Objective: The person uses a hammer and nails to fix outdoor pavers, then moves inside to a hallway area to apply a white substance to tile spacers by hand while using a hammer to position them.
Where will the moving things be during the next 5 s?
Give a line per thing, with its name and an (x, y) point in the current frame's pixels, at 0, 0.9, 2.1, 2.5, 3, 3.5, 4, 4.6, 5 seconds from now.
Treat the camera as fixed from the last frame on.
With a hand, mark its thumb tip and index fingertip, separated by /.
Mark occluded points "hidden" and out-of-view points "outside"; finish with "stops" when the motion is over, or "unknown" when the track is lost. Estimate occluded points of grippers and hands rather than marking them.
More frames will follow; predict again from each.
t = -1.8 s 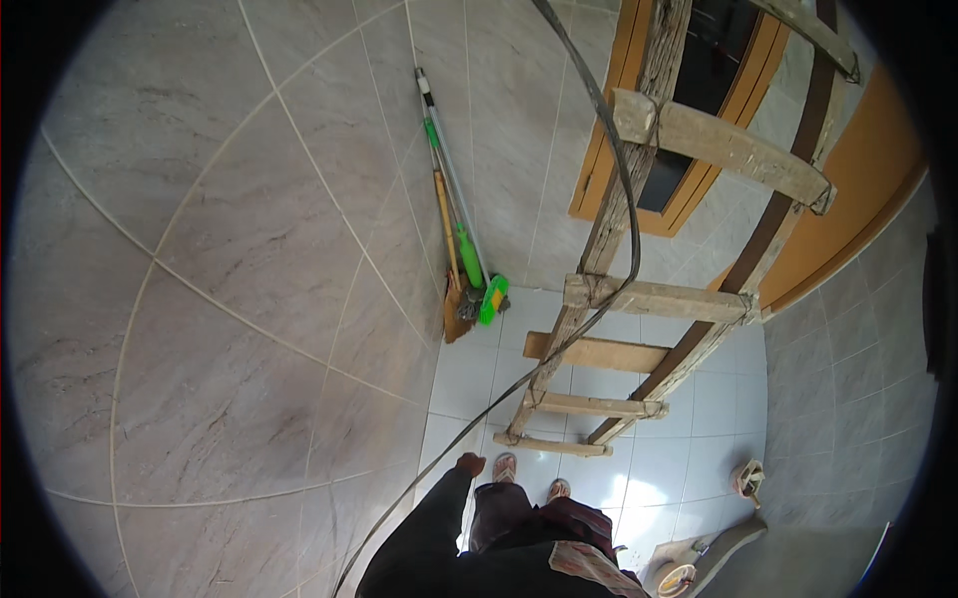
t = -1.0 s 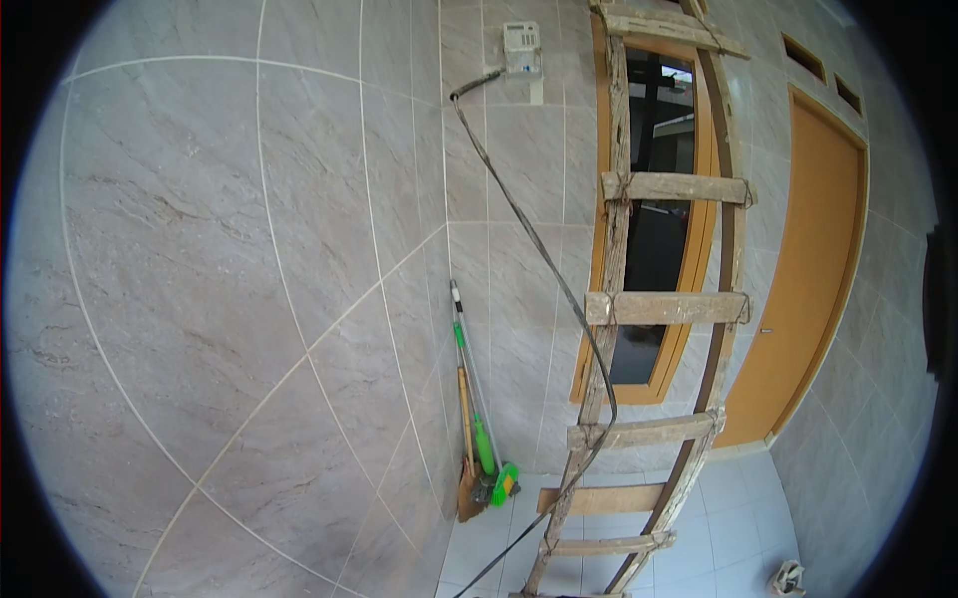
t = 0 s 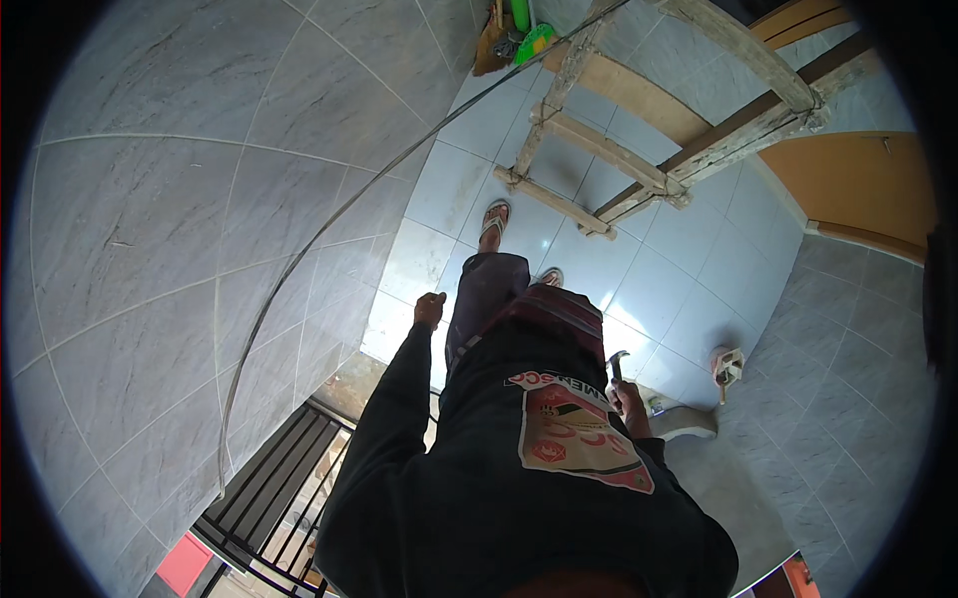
claw hammer: (618, 383) (671, 333) (751, 199) (717, 148) (677, 130) (662, 107) stops
green plastic broom: (533, 30) (533, 30) (533, 30) (533, 30) (533, 30) (533, 30) outside (587, 13) (566, 7)
left hand: (443, 292)/(440, 300) (547, 233)/(538, 237) (739, 192)/(731, 206) (707, 135)/(713, 143) (660, 126)/(667, 129) (645, 111)/(651, 112) stops
right hand: (610, 378)/(612, 393) (665, 334)/(662, 350) (760, 211)/(760, 220) (734, 153)/(733, 157) (636, 30)/(633, 34) outside outside (574, 6)/(582, 10) (559, 16)/(557, 15)

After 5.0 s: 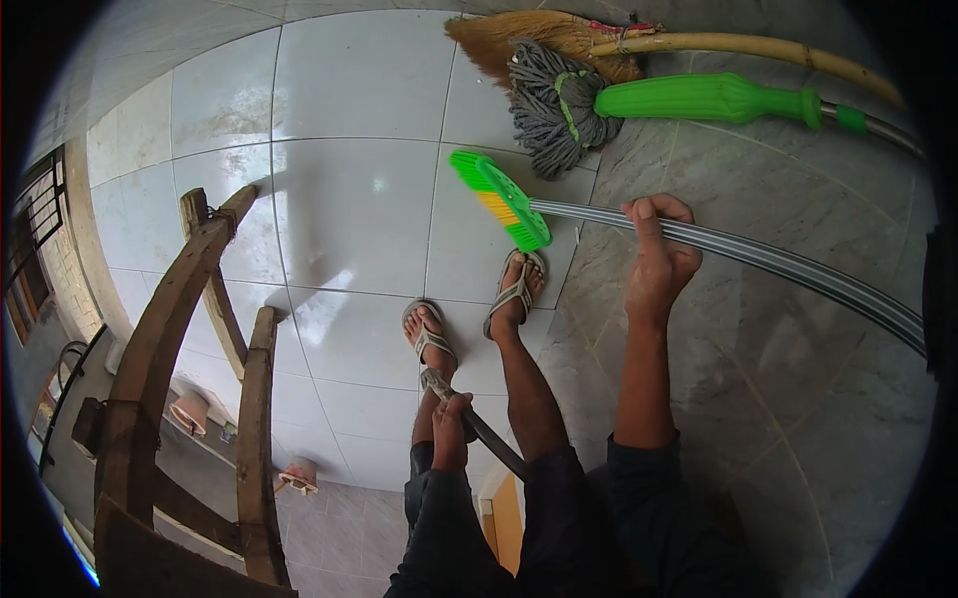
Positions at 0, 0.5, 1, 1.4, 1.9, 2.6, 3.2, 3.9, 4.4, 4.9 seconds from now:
claw hammer: (470, 419) (463, 414) (463, 413) (460, 413) (424, 419) (435, 422) (428, 451) (422, 567) outside outside
green plastic broom: (681, 232) (724, 227) stops
string mop with green handle: (696, 99) (718, 95) (719, 211) (622, 365) stops
small white cable clip: hidden hidden (534, 51) (534, 51) (535, 53) hidden hidden outside outside outside
left hand: (463, 398)/(465, 403) (454, 393)/(454, 399) (453, 392)/(455, 399) (448, 390)/(452, 398) (417, 394)/(422, 403) (433, 398)/(439, 403) (430, 440)/(431, 440) (386, 582)/(386, 573) outside outside
right hand: (649, 207)/(652, 200) (700, 79)/(745, 94) (695, 203)/(730, 201) (550, 280)/(555, 290) (511, 78)/(530, 56) (442, 346)/(449, 326) (426, 490)/(430, 482) (396, 577)/(393, 572) outside outside

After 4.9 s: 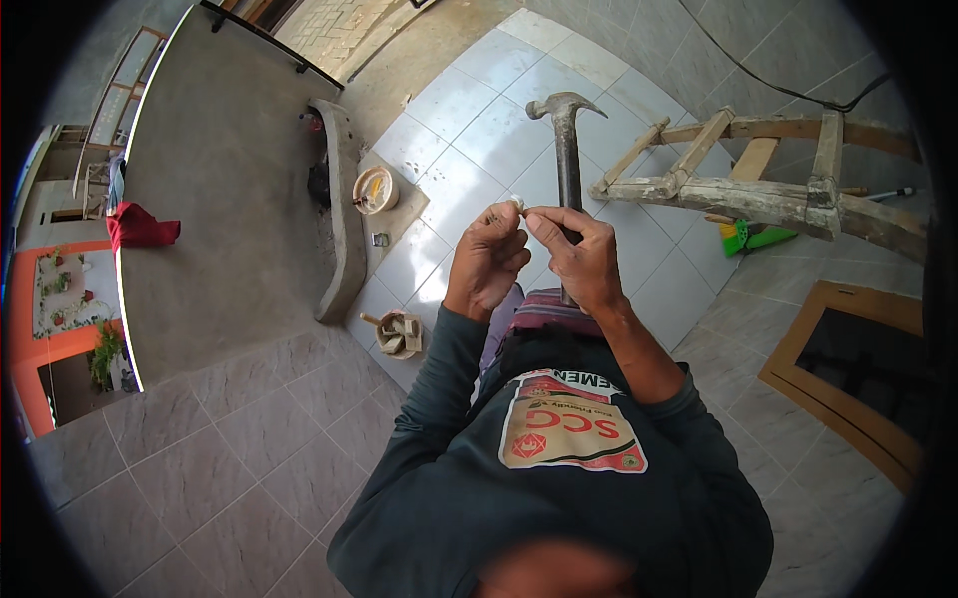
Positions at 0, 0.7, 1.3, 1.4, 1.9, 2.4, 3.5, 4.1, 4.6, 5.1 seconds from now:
claw hammer: (569, 182) (408, 62) (329, 22) (316, 14) (306, 22) (271, 26) (251, 19) (260, 25) (355, 21) (403, 60)
small white cable clip: (518, 205) (363, 92) (294, 30) (296, 18) (294, 32) (248, 54) (232, 31) (244, 39) (356, 33) (409, 69)
handful of nails: hidden hidden (310, 71) (313, 61) (309, 56) (268, 71) (251, 54) hidden hidden hidden
left hand: (506, 204)/(514, 211) (380, 107)/(385, 109) (315, 52)/(317, 58) (319, 39)/(317, 44) (312, 36)/(310, 40) (265, 57)/(270, 59) (252, 39)/(250, 44) (270, 45)/(265, 52) (364, 99)/(366, 97) (403, 125)/(398, 122)
right hand: (534, 223)/(533, 218) (390, 111)/(395, 108) (333, 37)/(342, 37) (319, 26)/(329, 27) (307, 31)/(315, 31) (269, 25)/(284, 31) (254, 27)/(260, 27) (259, 38)/(266, 39) (354, 31)/(359, 30) (403, 67)/(407, 65)

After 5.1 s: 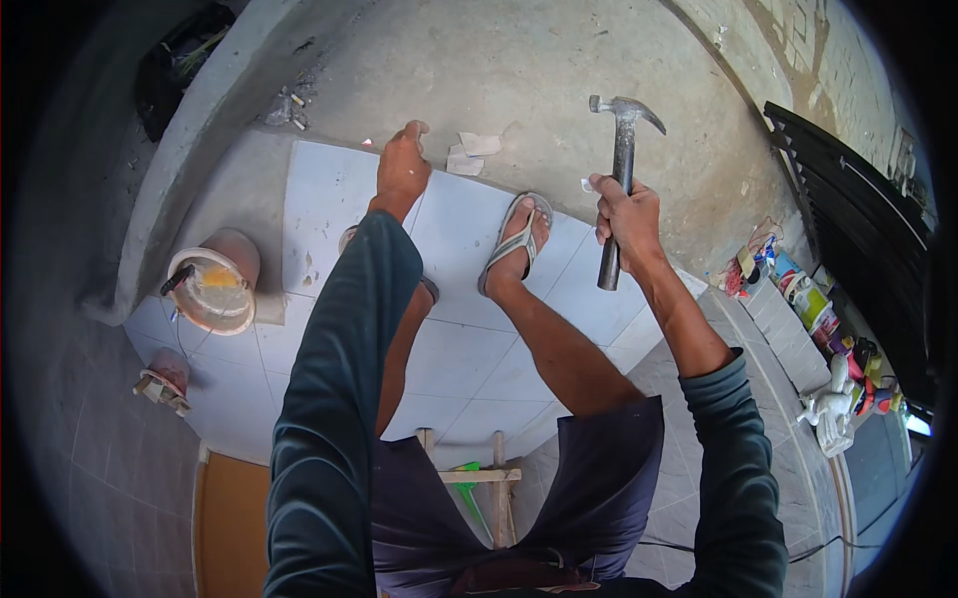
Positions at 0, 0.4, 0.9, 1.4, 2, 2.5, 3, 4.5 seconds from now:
claw hammer: (621, 176) (584, 130) (566, 145) (553, 156) (548, 164) (547, 155) (538, 117) (238, 115)
small white cable clip: (587, 185) (558, 139) (544, 145) (532, 154) (524, 162) (522, 155) (234, 76) (239, 85)
left hand: (414, 158)/(422, 130) (434, 125)/(446, 104) (529, 152)/(537, 137) (518, 165)/(526, 151) (518, 170)/(518, 158) (512, 161)/(515, 150) (239, 80)/(238, 73) (245, 87)/(242, 82)
right hand: (595, 178)/(599, 191) (562, 134)/(568, 143) (547, 137)/(547, 144) (534, 154)/(536, 160) (530, 160)/(533, 166) (530, 151)/(530, 159) (522, 131)/(535, 135) (246, 131)/(227, 91)

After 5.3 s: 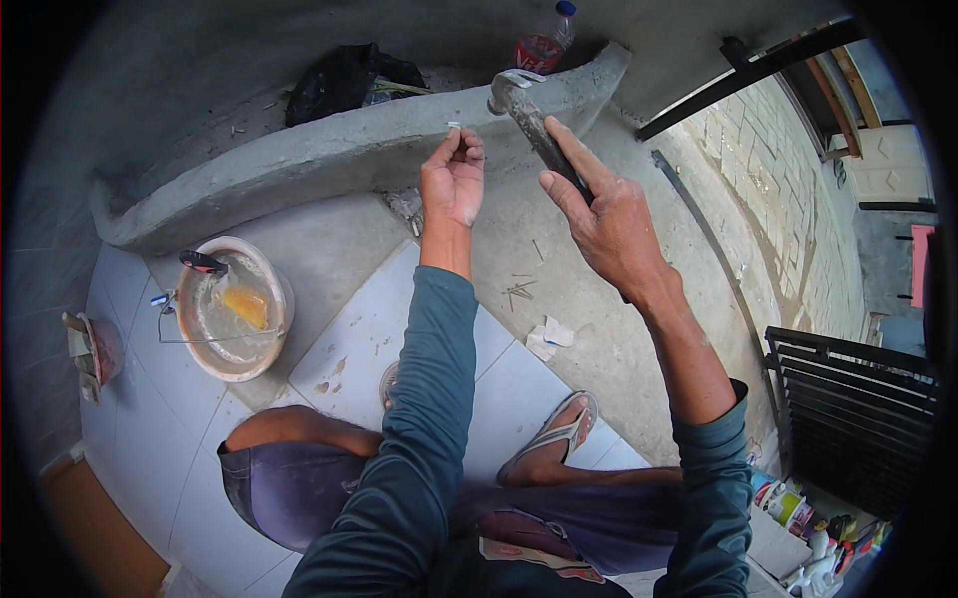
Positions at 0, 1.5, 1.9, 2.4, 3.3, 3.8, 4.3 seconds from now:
claw hammer: (551, 154) (485, 158) (616, 231) (554, 318) (520, 326) stops
small white cable clip: (455, 126) (434, 146) (506, 174) (470, 296) stops
left hand: (452, 131)/(456, 128) (439, 151)/(437, 146) (500, 183)/(502, 180) (467, 303)/(465, 296) (470, 306)/(469, 301) stops
right hand: (552, 179)/(558, 127) (480, 173)/(493, 135) (609, 248)/(620, 249) (547, 329)/(553, 320) (519, 339)/(522, 325) stops

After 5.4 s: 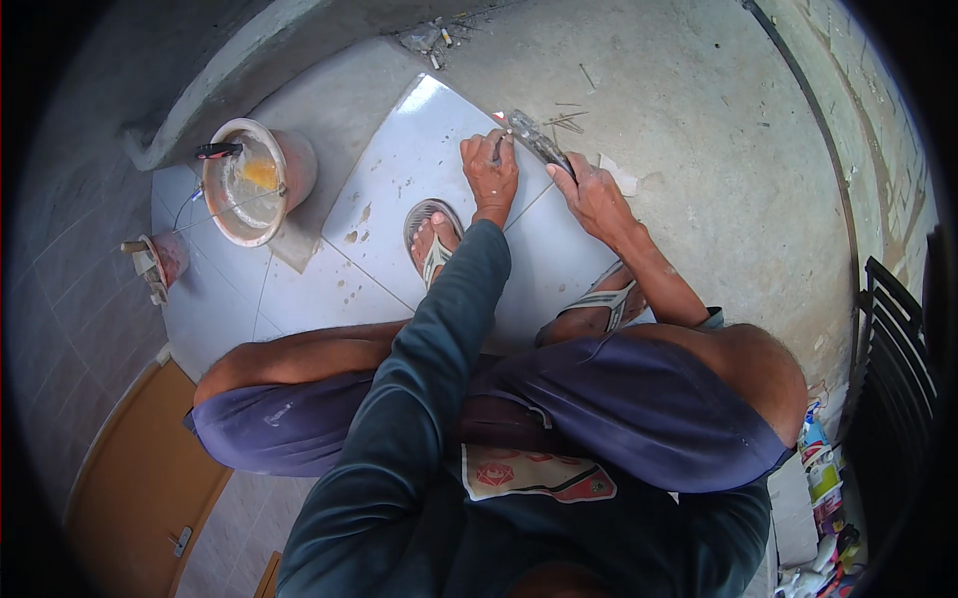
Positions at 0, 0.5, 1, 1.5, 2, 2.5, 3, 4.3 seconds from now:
claw hammer: (557, 161) (617, 156) (680, 170) (681, 178) (658, 203) (675, 221) (700, 231) (700, 237)
small white cable clip: (506, 133) (527, 99) (625, 113) (635, 129) (619, 149) hidden hidden outside
left hand: (507, 138)/(505, 133) (524, 109)/(522, 103) (623, 117)/(625, 111) (638, 133)/(639, 122) (620, 132)/(617, 134) (583, 104)/(584, 107) (651, 200)/(649, 193) outside
right hand: (553, 171)/(567, 163) (610, 168)/(617, 169) (670, 177)/(681, 158) (672, 190)/(689, 167) (649, 211)/(660, 196) (667, 229)/(680, 224) (691, 229)/(701, 232) (691, 229)/(706, 227)

